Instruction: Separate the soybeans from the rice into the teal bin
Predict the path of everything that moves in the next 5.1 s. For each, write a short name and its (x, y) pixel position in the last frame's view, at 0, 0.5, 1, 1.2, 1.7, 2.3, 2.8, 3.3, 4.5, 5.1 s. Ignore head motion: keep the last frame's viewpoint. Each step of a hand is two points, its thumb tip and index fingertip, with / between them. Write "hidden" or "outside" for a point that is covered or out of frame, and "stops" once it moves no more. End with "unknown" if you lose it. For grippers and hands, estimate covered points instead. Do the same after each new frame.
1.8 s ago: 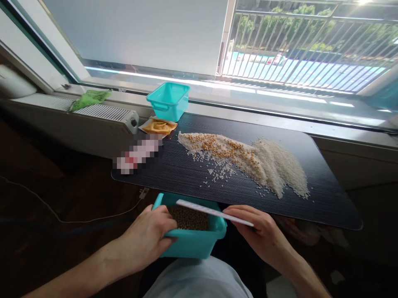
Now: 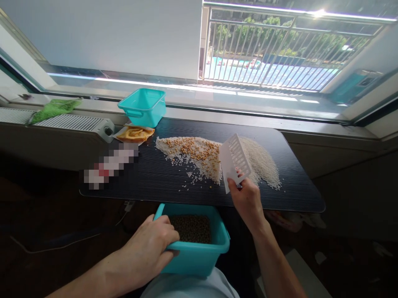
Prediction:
teal bin with soybeans: (190, 238) (201, 242) (197, 243) (195, 242) (193, 241) (194, 241) (192, 240) (182, 238) (188, 237) (193, 240)
white slotted plastic scraper: (235, 163) (246, 176) (246, 180) (241, 183) (239, 185) (240, 190) (232, 194) (206, 189) (219, 170) (241, 176)
left hand: (175, 247)/(168, 259) (183, 252)/(176, 261) (178, 252)/(173, 262) (176, 254)/(170, 263) (176, 252)/(169, 261) (176, 253)/(169, 259) (174, 252)/(168, 259) (165, 248)/(158, 258) (171, 246)/(165, 258) (175, 248)/(169, 258)
right hand: (230, 177)/(229, 170) (251, 195)/(247, 188) (254, 198)/(248, 190) (251, 200)/(245, 196) (249, 203)/(243, 197) (251, 208)/(244, 202) (246, 212)/(238, 208) (220, 197)/(212, 195) (233, 176)/(225, 172) (251, 188)/(245, 184)

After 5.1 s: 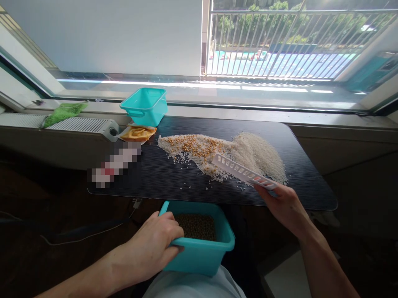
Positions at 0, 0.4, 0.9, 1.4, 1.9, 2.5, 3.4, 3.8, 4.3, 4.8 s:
white slotted plastic scraper: (244, 173) (238, 181) (245, 185) (244, 195) (232, 197) (216, 189) (225, 177) (225, 187) (232, 201) (258, 156)
left hand: (177, 244)/(172, 254) (178, 246)/(171, 254) (179, 246)/(173, 254) (179, 246)/(172, 253) (178, 246)/(173, 253) (178, 244)/(171, 253) (174, 244)/(168, 252) (174, 244)/(167, 252) (172, 243)/(165, 253) (167, 243)/(166, 252)
right hand: (255, 185)/(248, 181) (251, 192)/(243, 187) (257, 198)/(250, 193) (257, 206)/(249, 201) (246, 205)/(237, 202) (233, 200)/(223, 199) (240, 191)/(233, 191) (240, 199)/(231, 197) (247, 212)/(237, 209) (256, 169)/(255, 168)

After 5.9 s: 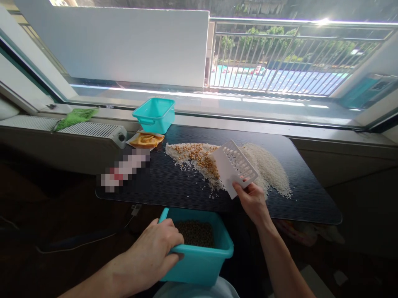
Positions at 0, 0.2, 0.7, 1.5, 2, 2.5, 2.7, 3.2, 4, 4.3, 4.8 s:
teal bin with soybeans: (195, 244) (194, 245) (194, 245) (194, 244) (192, 241) (182, 239) (179, 238) (173, 237) (182, 239) stops
white slotted plastic scraper: (234, 167) (229, 169) (228, 170) (221, 187) (225, 190) (204, 191) (194, 195) (224, 196) (229, 193) (231, 195) (231, 197)
left hand: (176, 253)/(170, 260) (177, 252)/(171, 260) (177, 252)/(171, 262) (179, 249)/(173, 260) (176, 251)/(171, 260) (166, 250)/(159, 259) (162, 249)/(154, 259) (159, 247)/(150, 258) (166, 249)/(159, 259) stops
right hand: (233, 181)/(232, 183) (232, 183)/(230, 183) (236, 185)/(231, 185) (235, 197)/(227, 194) (236, 201)/(228, 197) (217, 202)/(211, 205) (208, 204)/(201, 207) (235, 209)/(227, 206) (241, 208)/(233, 207) (242, 211)/(233, 209) (243, 212)/(235, 211)

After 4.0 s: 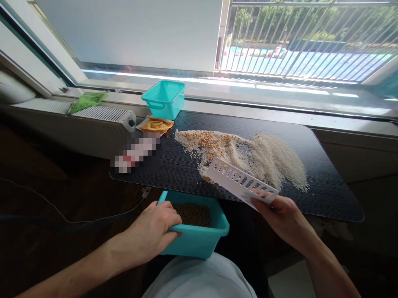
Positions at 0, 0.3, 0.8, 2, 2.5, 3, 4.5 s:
white slotted plastic scraper: (241, 182) (243, 184) (243, 187) (240, 189) (236, 188) (243, 196) (246, 160)
right hand: (254, 198)/(244, 197) (254, 201)/(245, 199) (255, 202)/(246, 200) (255, 205)/(245, 203) (250, 203)/(240, 202) (259, 209)/(248, 207) (254, 175)/(247, 174)

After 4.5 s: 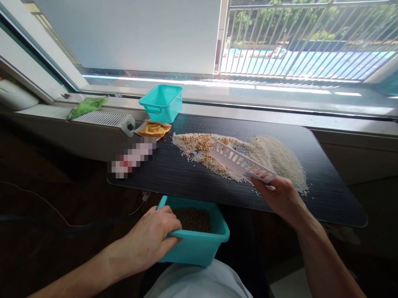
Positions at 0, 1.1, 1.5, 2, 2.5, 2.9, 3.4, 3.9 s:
teal bin with soybeans: (192, 229) (194, 231) (197, 232) (200, 236) (199, 237) (193, 236) (162, 255) (158, 184)
white slotted plastic scraper: (243, 163) (255, 181) (257, 185) (258, 210) (251, 188) (235, 222) (286, 193) (269, 187)
left hand: (176, 235)/(170, 245) (179, 236)/(173, 245) (181, 237)/(176, 246) (185, 240)/(178, 250) (184, 242)/(176, 252) (179, 242)/(172, 251) (131, 286)/(135, 294) (150, 206)/(153, 206)
right hand: (251, 178)/(245, 177) (266, 197)/(258, 194) (266, 200)/(260, 199) (272, 221)/(262, 215) (264, 205)/(253, 200) (251, 229)/(239, 227) (284, 221)/(278, 212) (267, 200)/(263, 198)

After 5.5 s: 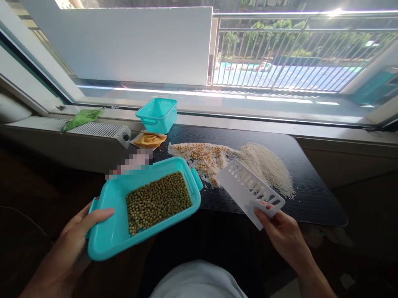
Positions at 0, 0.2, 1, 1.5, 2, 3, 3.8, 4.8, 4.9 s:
teal bin with soybeans: (147, 207) (147, 256) (205, 257) (207, 258) (208, 257) (204, 248) (178, 243) (195, 246) (195, 246)
white slotted plastic scraper: (250, 190) (245, 192) (248, 189) (245, 186) (251, 194) (241, 197) (190, 203) (238, 193) (235, 195)
left hand: (119, 207)/(118, 199) (107, 234)/(110, 217) (178, 233)/(180, 212) (179, 236)/(177, 213) (182, 234)/(180, 213) (178, 230)/(178, 216) (154, 228)/(156, 210) (170, 228)/(170, 211) (170, 228)/(170, 210)
right hand: (252, 208)/(250, 203) (251, 208)/(247, 203) (258, 206)/(251, 205) (256, 200)/(250, 201) (261, 208)/(255, 208) (252, 210)/(244, 210) (209, 209)/(199, 212) (247, 208)/(242, 209) (245, 210)/(240, 210)

